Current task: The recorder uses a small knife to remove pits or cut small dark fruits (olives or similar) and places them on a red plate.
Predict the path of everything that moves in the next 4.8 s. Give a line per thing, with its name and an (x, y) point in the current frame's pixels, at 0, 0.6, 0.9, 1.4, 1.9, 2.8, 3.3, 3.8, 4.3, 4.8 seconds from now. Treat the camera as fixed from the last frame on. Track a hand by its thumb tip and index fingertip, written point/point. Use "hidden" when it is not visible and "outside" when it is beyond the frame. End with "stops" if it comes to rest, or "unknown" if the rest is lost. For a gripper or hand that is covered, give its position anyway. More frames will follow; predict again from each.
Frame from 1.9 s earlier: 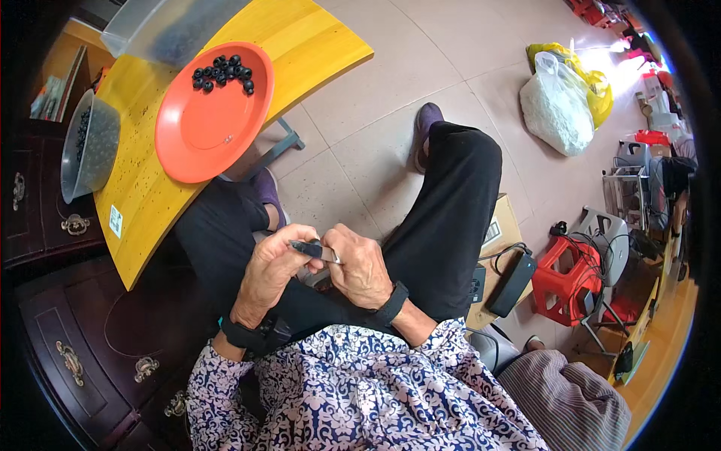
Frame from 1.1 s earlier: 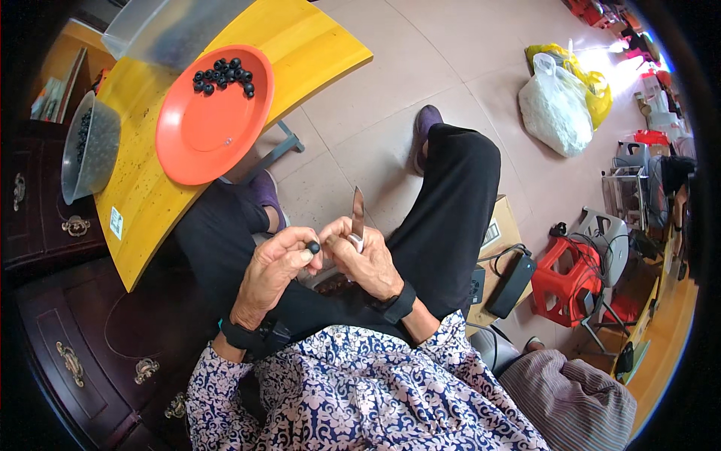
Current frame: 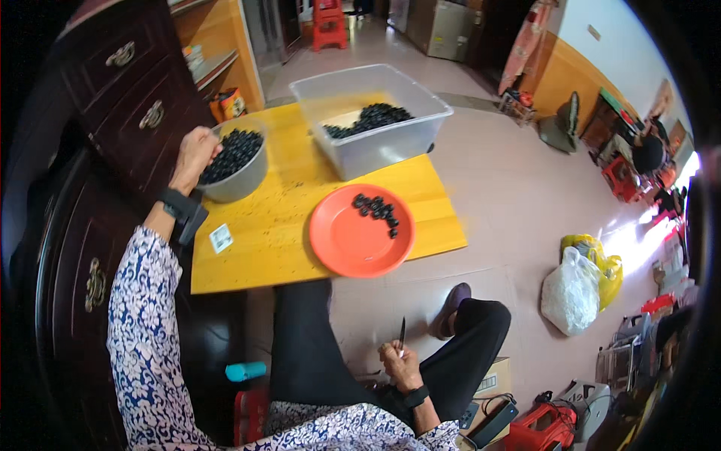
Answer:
small knife with pale handle: (402, 337) (401, 336) (400, 339) (400, 339) (400, 338) (421, 334) (427, 337) (428, 336) (386, 348) (381, 351)
small dark round fruit: hidden hidden hidden (356, 222) (353, 218) (382, 336) (386, 341) (387, 340) (382, 337) (383, 343)
left hand: (215, 138)/(218, 143) (347, 230)/(355, 224) (339, 221)/(348, 210) (346, 219)/(349, 215) (349, 221)/(359, 211) (376, 342)/(386, 331) (383, 346)/(387, 336) (383, 344)/(388, 337) (381, 340)/(387, 333) (380, 346)/(387, 338)
right hand: (385, 346)/(382, 352) (385, 344)/(381, 352) (384, 347)/(379, 354) (384, 345)/(380, 355) (384, 345)/(380, 354) (395, 339)/(387, 345) (398, 338)/(392, 345) (399, 340)/(392, 344) (393, 354)/(394, 351) (391, 356)/(393, 350)

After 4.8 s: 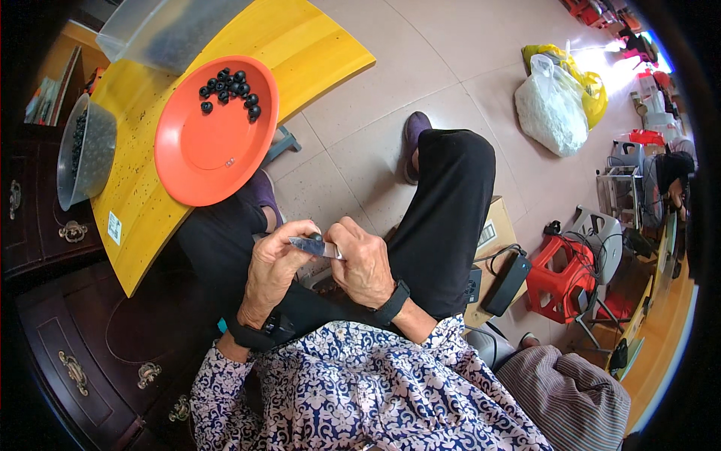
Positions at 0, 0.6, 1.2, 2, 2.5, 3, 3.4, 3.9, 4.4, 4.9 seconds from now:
small knife with pale handle: (320, 248) (338, 235) (354, 224) (361, 213) (366, 212) (360, 212) (358, 212) (358, 217) (367, 213) (364, 214)
small dark round fruit: (315, 238) (316, 239) (318, 256) (320, 244) hidden hidden hidden hidden hidden hidden
small dark round fruit: (206, 107) (206, 107) (206, 107) (206, 107) (206, 107) (206, 107) (201, 110) (293, 250) (325, 246) (316, 240)
left hand: (313, 246)/(317, 230) (315, 246)/(319, 231) (317, 258)/(324, 248) (315, 251)/(322, 238) (88, 184)/(96, 168) (175, 121)/(180, 107) (200, 120)/(207, 107) (295, 258)/(295, 244) (323, 257)/(321, 238) (319, 249)/(316, 231)

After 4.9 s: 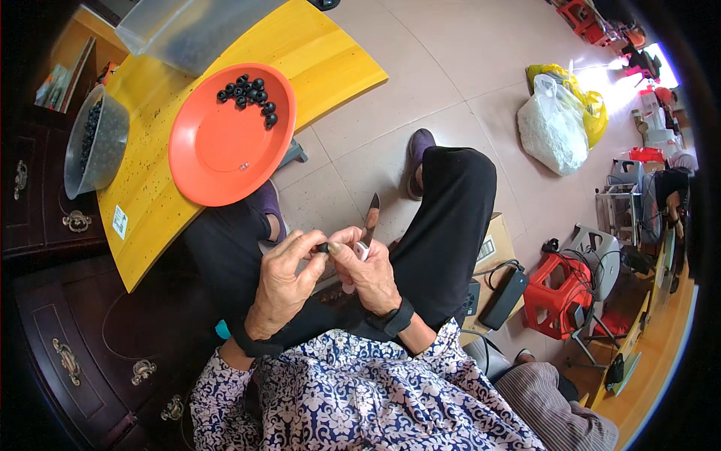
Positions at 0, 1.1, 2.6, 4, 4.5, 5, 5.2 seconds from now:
small dark round fruit: (322, 247) (320, 243) (324, 249) (325, 252) (331, 250) (325, 259) (186, 199)
left hand: (324, 256)/(323, 239) (317, 246)/(323, 239) (320, 252)/(325, 244) (321, 258)/(329, 247) (327, 256)/(335, 241) (316, 260)/(319, 241) (200, 212)/(202, 193)

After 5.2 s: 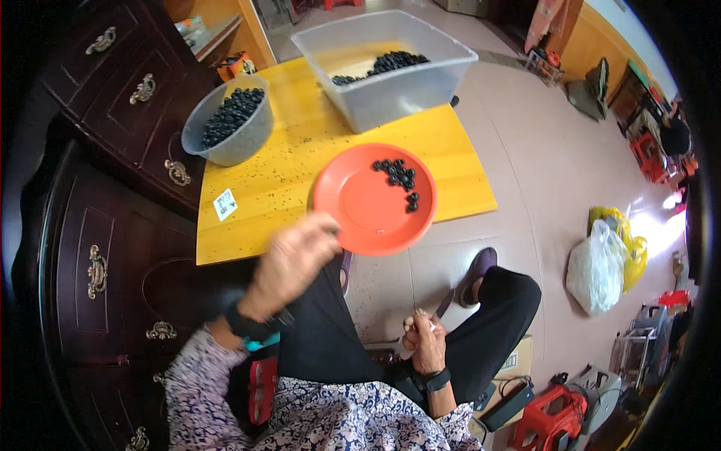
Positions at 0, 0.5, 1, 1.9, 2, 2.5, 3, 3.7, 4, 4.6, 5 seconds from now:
small knife with pale handle: (442, 308) (435, 307) (435, 308) (448, 303) (449, 305) (431, 322) (441, 309) (429, 318) (400, 321) stops
small dark round fruit: (412, 206) (412, 206) (407, 201) (409, 301) (409, 302) (402, 304) (401, 309) (402, 307) (406, 311) stops
left hand: (331, 244)/(337, 231) (313, 148)/(321, 140) (397, 207)/(404, 196) (400, 311)/(404, 298) (401, 311)/(405, 297) (394, 307)/(398, 298) (391, 315)/(396, 304) (393, 312)/(402, 299) (394, 318)/(404, 305) stops
right hand: (419, 311)/(412, 320) (415, 310)/(404, 322) (417, 311)/(406, 323) (411, 307)/(408, 305) (410, 307)/(409, 306) (405, 314)/(405, 315) (408, 311)/(403, 313) (411, 313)/(407, 315) (408, 324)/(409, 320) stops

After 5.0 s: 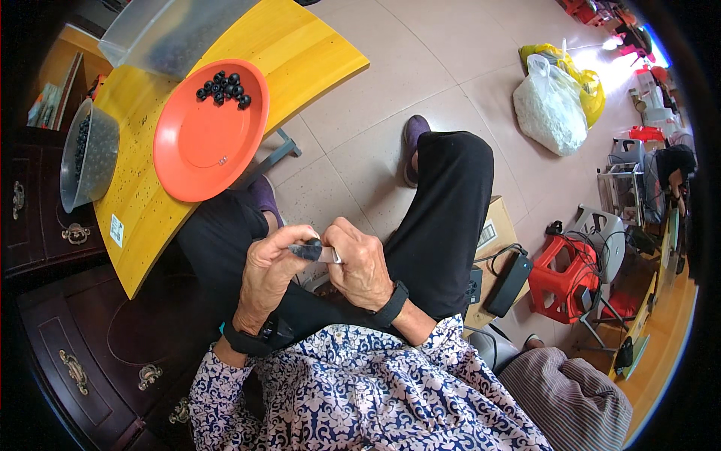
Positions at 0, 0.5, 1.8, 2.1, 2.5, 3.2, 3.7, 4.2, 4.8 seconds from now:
small knife with pale handle: (319, 253) (316, 257) (367, 215) (353, 238) (319, 252) (319, 255) (368, 215) (351, 213) (359, 207)
small dark round fruit: (314, 244) (313, 246) (320, 246) (314, 239) (311, 243) (312, 244) (313, 250) (313, 264) hidden
left hand: (312, 255)/(316, 235) (311, 254)/(314, 240) (317, 250)/(327, 241) (308, 244)/(321, 236) (305, 244)/(318, 238) (309, 250)/(317, 240) (307, 255)/(321, 247) (303, 266)/(311, 258) (89, 143)/(92, 135)
right hand: (332, 250)/(329, 244) (329, 250)/(329, 247) (330, 233)/(323, 230) (332, 236)/(329, 233) (330, 248)/(327, 243) (328, 251)/(327, 245) (338, 233)/(328, 232) (327, 238)/(323, 233) (337, 230)/(334, 226)

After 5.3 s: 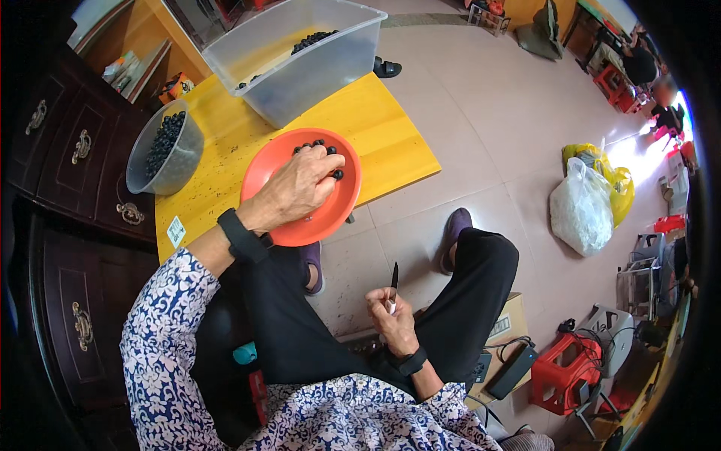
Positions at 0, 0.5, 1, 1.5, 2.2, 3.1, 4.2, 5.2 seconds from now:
small knife with pale handle: (393, 284) (397, 285) (406, 292) (408, 293) (409, 288) (367, 309) (408, 292) (362, 313)
small dark round fruit: (338, 174) (304, 209) (362, 300) (364, 300) (365, 298) (362, 298) (365, 300) (364, 305)
left hand: (325, 180)/(334, 166) (300, 220)/(308, 209) (356, 306)/(366, 297) (362, 304)/(364, 292) (360, 305)/(365, 294) (356, 302)/(364, 292) (360, 305)/(368, 294) (360, 309)/(367, 302)
right hand: (372, 300)/(370, 298) (375, 300)/(369, 300) (374, 299)/(371, 292) (376, 298)/(372, 295) (376, 297)/(372, 303) (377, 309)/(376, 308) (377, 301)/(371, 305) (375, 315)/(375, 310)

